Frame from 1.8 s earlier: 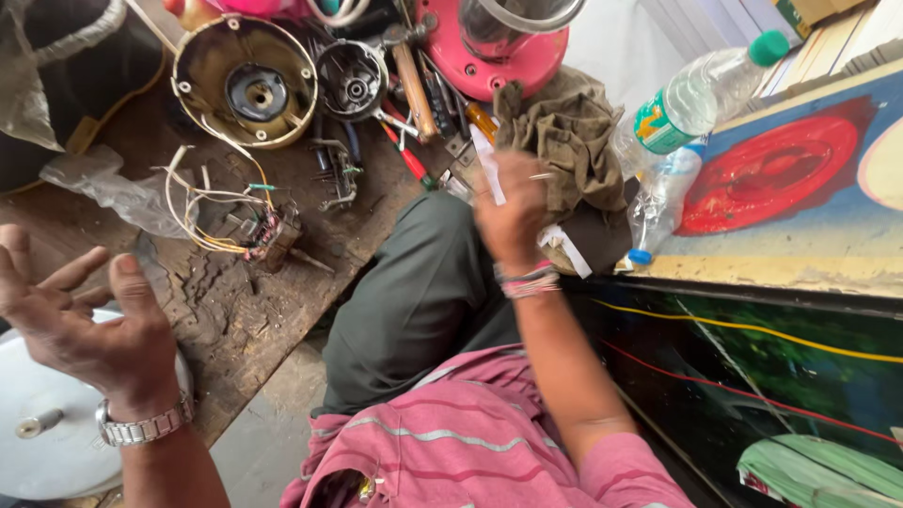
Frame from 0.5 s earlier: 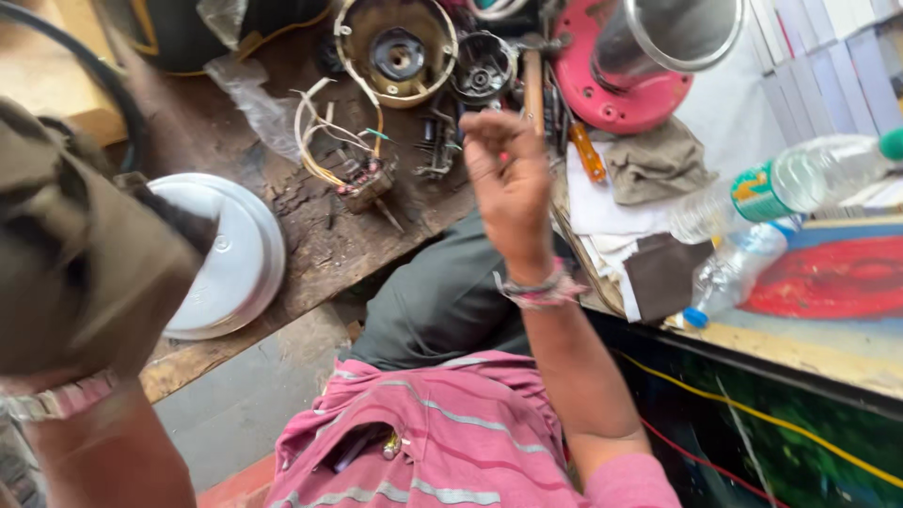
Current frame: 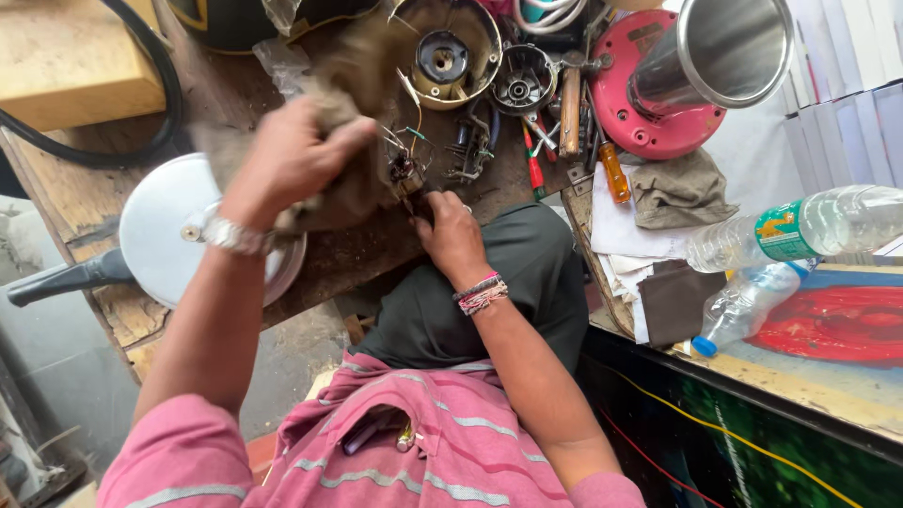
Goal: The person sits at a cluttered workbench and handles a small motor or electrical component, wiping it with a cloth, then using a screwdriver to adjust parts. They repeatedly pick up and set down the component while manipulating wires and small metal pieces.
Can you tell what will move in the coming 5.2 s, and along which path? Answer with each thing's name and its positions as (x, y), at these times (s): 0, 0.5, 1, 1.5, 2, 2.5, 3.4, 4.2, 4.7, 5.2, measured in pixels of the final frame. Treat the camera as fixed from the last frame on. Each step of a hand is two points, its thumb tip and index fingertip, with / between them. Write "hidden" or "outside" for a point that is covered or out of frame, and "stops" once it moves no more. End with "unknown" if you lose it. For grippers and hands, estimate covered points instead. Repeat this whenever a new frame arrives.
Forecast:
large olive-brown cloth: (332, 162) (371, 179) (374, 176) (367, 183) (361, 183) (365, 197) (358, 198) (360, 192) (365, 200) (344, 171)
left hand: (356, 128)/(342, 127) (388, 157)/(391, 125) (391, 148)/(388, 131) (394, 145)/(392, 133) (369, 158)/(378, 135) (394, 158)/(398, 144) (371, 174)/(372, 165) (374, 159)/(371, 161) (392, 149)/(365, 156) (350, 86)/(324, 112)
right hand: (412, 219)/(426, 199) (394, 209)/(411, 191) (391, 211)/(413, 197) (394, 212)/(411, 197) (402, 213)/(417, 202) (406, 214)/(411, 192) (405, 217)/(412, 199) (396, 220)/(412, 205) (401, 216)/(409, 199) (395, 220)/(412, 206)

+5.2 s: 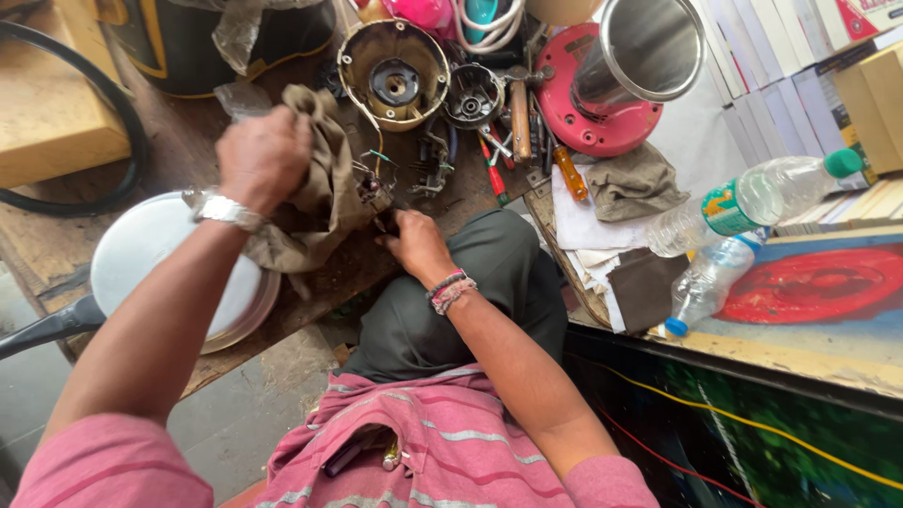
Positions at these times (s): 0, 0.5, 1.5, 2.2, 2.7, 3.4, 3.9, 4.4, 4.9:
large olive-brown cloth: (317, 190) (223, 152) (625, 218) (634, 226) stops
small oil bottle with red cap: hidden hidden hidden (377, 9) (377, 9) (367, 7) outside (517, 80) (516, 71)
left hand: (315, 109)/(293, 136) (165, 166)/(143, 124) (297, 208)/(276, 178) (359, 242)/(307, 206) (354, 234)/(300, 198) (364, 238)/(306, 198) (360, 235)/(310, 200) (363, 237)/(312, 201) (367, 243)/(312, 203)
right hand: (372, 234)/(388, 219) (359, 239)/(318, 216) (612, 257)/(633, 228) (558, 167)/(575, 151) (508, 122)/(515, 105) (354, 13)/(370, 5) outside (505, 98)/(527, 52) (494, 90)/(530, 44)

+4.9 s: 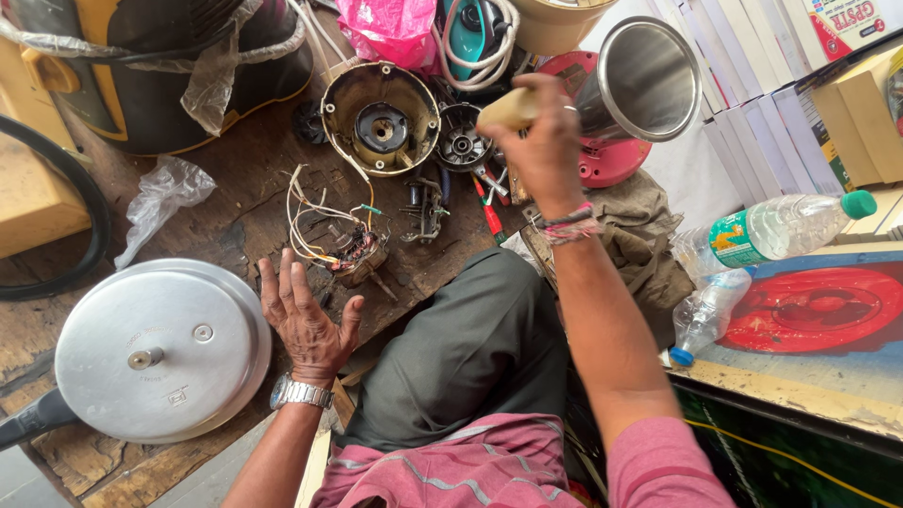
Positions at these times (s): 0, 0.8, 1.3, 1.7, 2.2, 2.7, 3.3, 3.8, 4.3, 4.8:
motor rotor with steel shaft: (372, 274) (372, 274) (372, 274) (372, 274) (372, 274) (376, 259) (373, 263) (367, 261) (422, 300) (390, 264)
small oil bottle with red cap: (508, 111) (248, 188) (248, 205) stops
round metal motor end bracket: (461, 137) (461, 137) (461, 137) (463, 134) (467, 155) stops
left hand: (360, 298)/(298, 264) (364, 291)/(298, 259) (358, 292)/(299, 264) (357, 288)/(299, 262) (355, 287)/(315, 258) (369, 258)/(357, 246) (363, 253)/(346, 250) (353, 250)/(335, 241) (366, 256)/(346, 253) (390, 285)/(393, 255)
right hand: (485, 129)/(522, 84) (239, 210)/(237, 168) (476, 171)/(483, 164) (467, 145)/(468, 159) (453, 218)/(469, 209) (371, 277)/(382, 264) (365, 279)/(382, 273) (366, 286)/(385, 281) (447, 326)/(453, 335) (411, 296)/(425, 291)

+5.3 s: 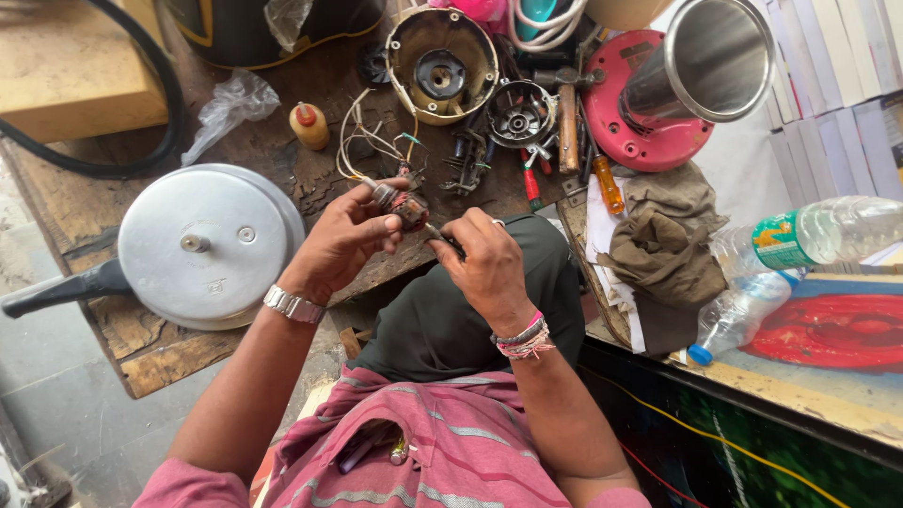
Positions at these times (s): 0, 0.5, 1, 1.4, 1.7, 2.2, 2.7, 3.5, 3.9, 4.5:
motor rotor with steel shaft: (405, 209) (380, 194) (392, 192) (419, 191) (405, 183) (407, 205) (405, 205) (391, 207) (410, 214) (412, 214)
round metal motor end bracket: (519, 114) (520, 114) (501, 139) (466, 149) (455, 149) (447, 201) (437, 203) (424, 209) (400, 211) (405, 211)
left hand: (394, 222)/(404, 186) (372, 211)/(363, 178) (402, 218)/(380, 174) (435, 214)/(412, 174) (408, 196)/(395, 164) (409, 227)/(405, 185) (402, 226)/(400, 185) (391, 222)/(393, 185) (361, 218)/(388, 188) (363, 222)/(390, 193)
right hand: (431, 245)/(446, 235) (533, 119)/(558, 130) (533, 157)/(550, 155) (492, 173)/(509, 167) (448, 202)/(479, 187) (450, 247)/(462, 154) (451, 242)/(455, 173) (433, 248)/(449, 170) (397, 252)/(454, 160) (396, 252)/(463, 170)

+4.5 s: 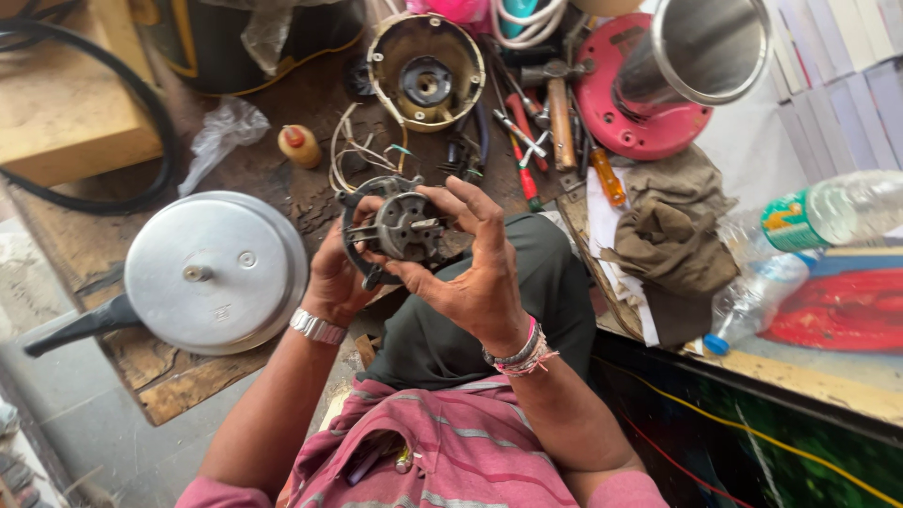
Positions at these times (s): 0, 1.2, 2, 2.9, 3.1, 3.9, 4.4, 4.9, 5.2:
motor rotor with steel shaft: (406, 227) (395, 196) (401, 199) (399, 204) (398, 204) (278, 197) (300, 195) (345, 209) (352, 212)
round metal motor end bracket: (395, 229) (534, 97) stops
left hand: (359, 239)/(384, 207) (396, 217)/(387, 187) (384, 216)/(388, 191) (390, 223)/(379, 193) (389, 224)/(391, 186) (247, 183)/(272, 188) (285, 188)/(301, 186) (352, 215)/(350, 183) (358, 221)/(356, 190)
right hand: (390, 269)/(450, 182) (420, 229)/(420, 209) (426, 238)/(414, 227) (428, 239)/(409, 236) (429, 240)/(410, 236) (430, 227)/(428, 225) (416, 247)/(412, 240) (417, 241)/(413, 230) (417, 240)/(412, 230)

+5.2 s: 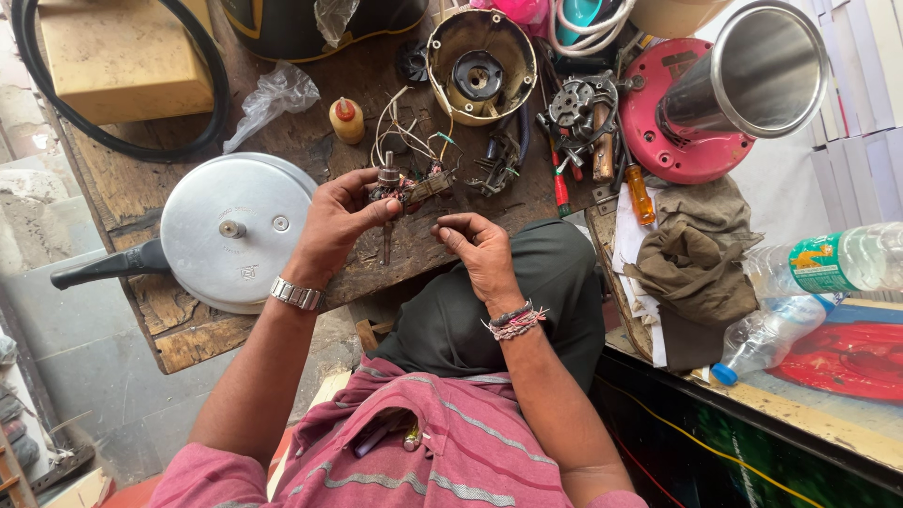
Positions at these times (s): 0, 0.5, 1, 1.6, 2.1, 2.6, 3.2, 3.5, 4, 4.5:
motor rotor with steel shaft: (388, 195) (385, 201) (377, 190) (376, 190) (373, 189) (361, 194) (363, 190) (369, 188) (372, 199) (368, 207)
left hand: (393, 204)/(394, 174) (385, 201)/(382, 173) (367, 186)/(364, 166) (363, 184)/(368, 163) (363, 182)/(370, 167) (349, 184)/(359, 176) (349, 179)/(349, 168) (353, 180)/(357, 167) (362, 194)/(360, 177) (360, 199)/(361, 172)
right hand: (444, 232)/(441, 221) (442, 233)/(439, 222) (441, 233)/(436, 223) (441, 234)/(436, 222) (439, 235)/(435, 224) (440, 233)/(437, 221) (423, 241)/(423, 241) (432, 236)/(428, 236) (434, 234)/(431, 232) (441, 231)/(438, 229)

